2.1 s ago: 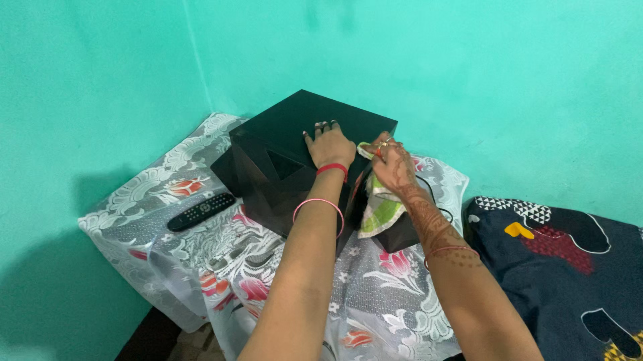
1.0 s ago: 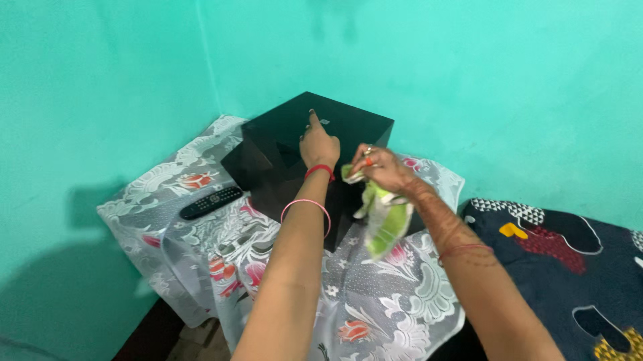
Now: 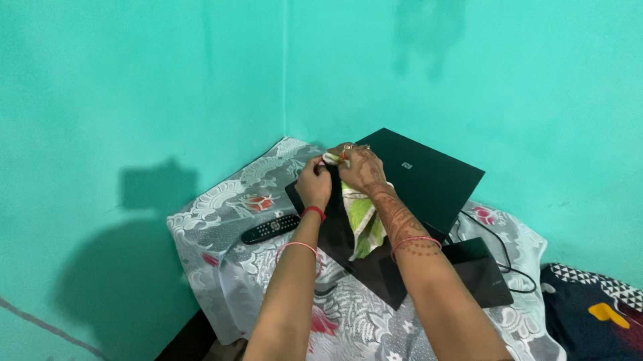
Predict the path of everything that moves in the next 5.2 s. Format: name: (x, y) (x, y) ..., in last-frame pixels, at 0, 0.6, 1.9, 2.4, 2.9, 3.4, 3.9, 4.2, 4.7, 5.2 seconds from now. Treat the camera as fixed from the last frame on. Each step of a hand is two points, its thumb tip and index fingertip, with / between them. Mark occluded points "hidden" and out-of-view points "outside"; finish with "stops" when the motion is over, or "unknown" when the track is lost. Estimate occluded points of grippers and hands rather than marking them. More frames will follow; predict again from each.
green and white striped cloth: (362, 213) (367, 222) (370, 211) (397, 221) (423, 242) (450, 256) (507, 253) (507, 217) (500, 197) (498, 182)
left hand: (321, 165)/(321, 158) (322, 141)/(331, 158) (336, 141)/(321, 148) (362, 145)/(333, 140) (373, 150)/(351, 150) (392, 162)/(365, 159) (403, 167)/(371, 158) (404, 155)/(373, 154) (416, 138)/(387, 140) (417, 150)/(383, 145)
right hand: (345, 165)/(333, 153) (347, 171)/(342, 162) (358, 170)/(347, 158) (381, 176)/(368, 161) (409, 195)/(388, 197) (431, 212)/(416, 215) (482, 210)/(465, 212) (498, 176)/(484, 175) (488, 162)/(474, 159) (490, 150)/(471, 149)

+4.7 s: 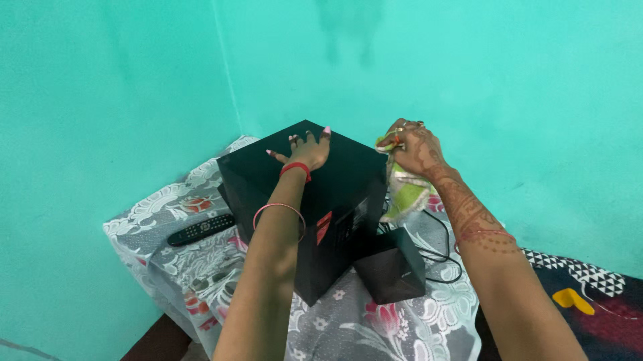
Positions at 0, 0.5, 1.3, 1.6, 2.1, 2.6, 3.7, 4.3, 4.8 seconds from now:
green and white striped cloth: (407, 186) (412, 170) (374, 150) (359, 140) (336, 144) (325, 148) (355, 160) (375, 170) (396, 169)
left hand: (325, 130)/(308, 133) (328, 142)/(303, 139) (323, 149)/(300, 141) (317, 145)/(294, 140) (306, 135)/(288, 133) (305, 137)/(287, 133) (308, 138)/(288, 135) (316, 142)/(301, 136) (315, 143)/(299, 136)
right hand: (393, 150)/(379, 148) (402, 138)/(383, 138) (363, 121)/(345, 107) (342, 116)/(331, 109) (319, 122)/(305, 117) (306, 131)/(292, 131) (344, 147)/(326, 148) (361, 153)/(343, 152) (380, 152)/(366, 162)

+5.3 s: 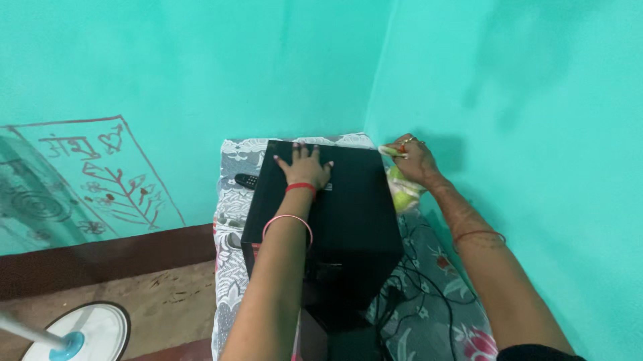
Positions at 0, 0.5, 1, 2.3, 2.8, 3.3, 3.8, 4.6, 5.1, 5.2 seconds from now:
green and white striped cloth: (402, 186) (401, 186) (392, 180) (355, 150) (355, 150) (320, 137) (332, 124) (340, 157) (369, 143) (375, 145)
left hand: (329, 164)/(315, 145) (289, 153)/(275, 141) (281, 138)/(272, 147) (273, 132)/(269, 145) (274, 133)/(271, 145) (311, 136)/(302, 124) (298, 107)/(282, 108) (336, 158)/(332, 101) (367, 131)/(346, 89) (369, 149)/(351, 110)
right hand: (396, 157)/(388, 149) (385, 155)/(388, 149) (370, 151)/(373, 146) (303, 143)/(289, 145) (301, 153)/(288, 149) (318, 106)/(296, 92) (359, 91)/(350, 96) (352, 123)/(347, 103) (364, 127)/(358, 115) (371, 127)/(368, 112)

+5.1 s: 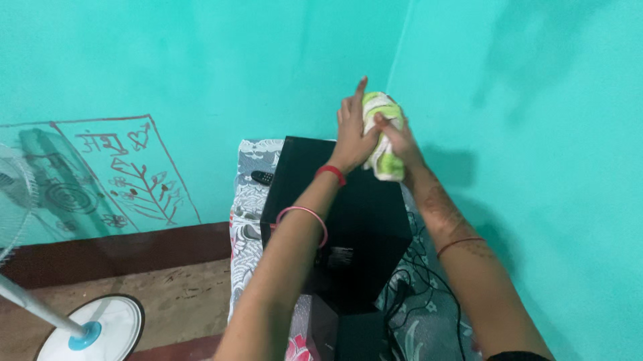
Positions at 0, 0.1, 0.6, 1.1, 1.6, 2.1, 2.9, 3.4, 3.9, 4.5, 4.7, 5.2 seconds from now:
green and white striped cloth: (383, 133) (389, 135) (385, 154) (383, 159) (383, 174) (387, 190) (392, 161) (372, 156) (357, 156) (334, 152) (328, 152) (313, 155)
left hand: (381, 121)/(362, 80) (382, 139)/(366, 102) (354, 172)/(354, 157) (355, 170)/(355, 155) (353, 170)/(354, 156) (353, 169)/(353, 155) (340, 168)/(326, 148) (312, 158)/(284, 148) (306, 158)/(286, 157) (295, 147)/(288, 156) (289, 145)/(291, 157) (271, 135)/(290, 155)
right hand: (379, 116)/(373, 106) (385, 117)/(383, 104) (392, 158)/(376, 139) (388, 159)/(376, 154) (394, 178)/(374, 171) (401, 194)/(372, 187) (397, 158)/(391, 139) (377, 160)/(368, 147) (363, 160)/(351, 148) (341, 156)/(324, 145) (335, 155)/(317, 143) (323, 157)/(300, 149)

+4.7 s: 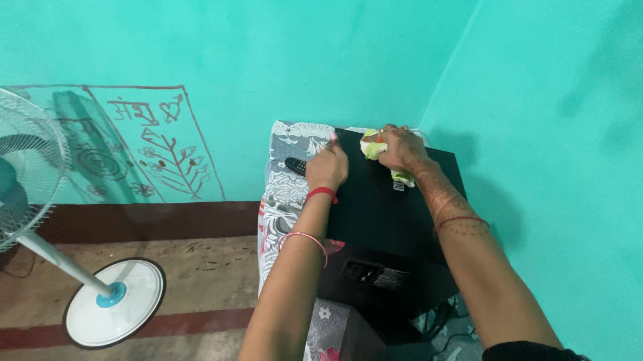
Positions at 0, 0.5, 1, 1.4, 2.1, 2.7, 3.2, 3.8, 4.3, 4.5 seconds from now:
green and white striped cloth: (377, 149) (360, 151) (355, 165) (353, 170) (351, 194) (440, 205) (393, 214) (361, 220) (404, 164) (397, 164)
left hand: (335, 138)/(333, 150) (318, 125)/(332, 148) (317, 121)/(335, 135) (309, 127)/(323, 126) (326, 127)/(306, 140) (348, 141)/(317, 140) (351, 143)/(325, 141) (342, 142)/(338, 137) (355, 151)/(346, 140) (358, 153)/(348, 141)
right hand: (385, 154)/(365, 138) (372, 156)/(347, 143) (365, 166)/(341, 158) (360, 174)/(335, 166) (352, 195)/(330, 191) (445, 209)/(448, 196) (391, 217)/(391, 193) (361, 225)/(343, 207) (405, 162)/(402, 142) (398, 163)/(391, 144)

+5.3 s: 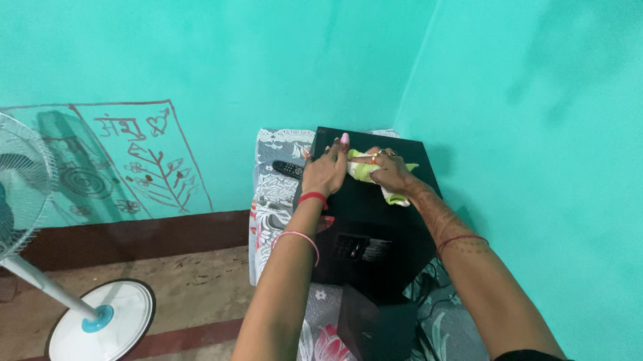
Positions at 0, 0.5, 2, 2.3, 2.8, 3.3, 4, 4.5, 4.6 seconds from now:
green and white striped cloth: (370, 171) (374, 188) (389, 145) (387, 141) (376, 138) (353, 134) (359, 98) (373, 95) (372, 99)
left hand: (346, 143)/(336, 137) (347, 143)/(337, 135) (337, 137)/(329, 119) (342, 135)/(336, 111) (341, 136)/(338, 109) (331, 136)/(334, 110) (338, 100)/(338, 99) (344, 90)/(348, 72) (343, 101)/(354, 63)
right hand: (375, 177)/(356, 159) (373, 195)/(351, 183) (397, 139)/(397, 128) (397, 129)/(394, 134) (383, 124)/(388, 125) (365, 115)/(371, 101) (379, 76)/(378, 82) (395, 104)/(411, 93) (396, 102)/(407, 88)

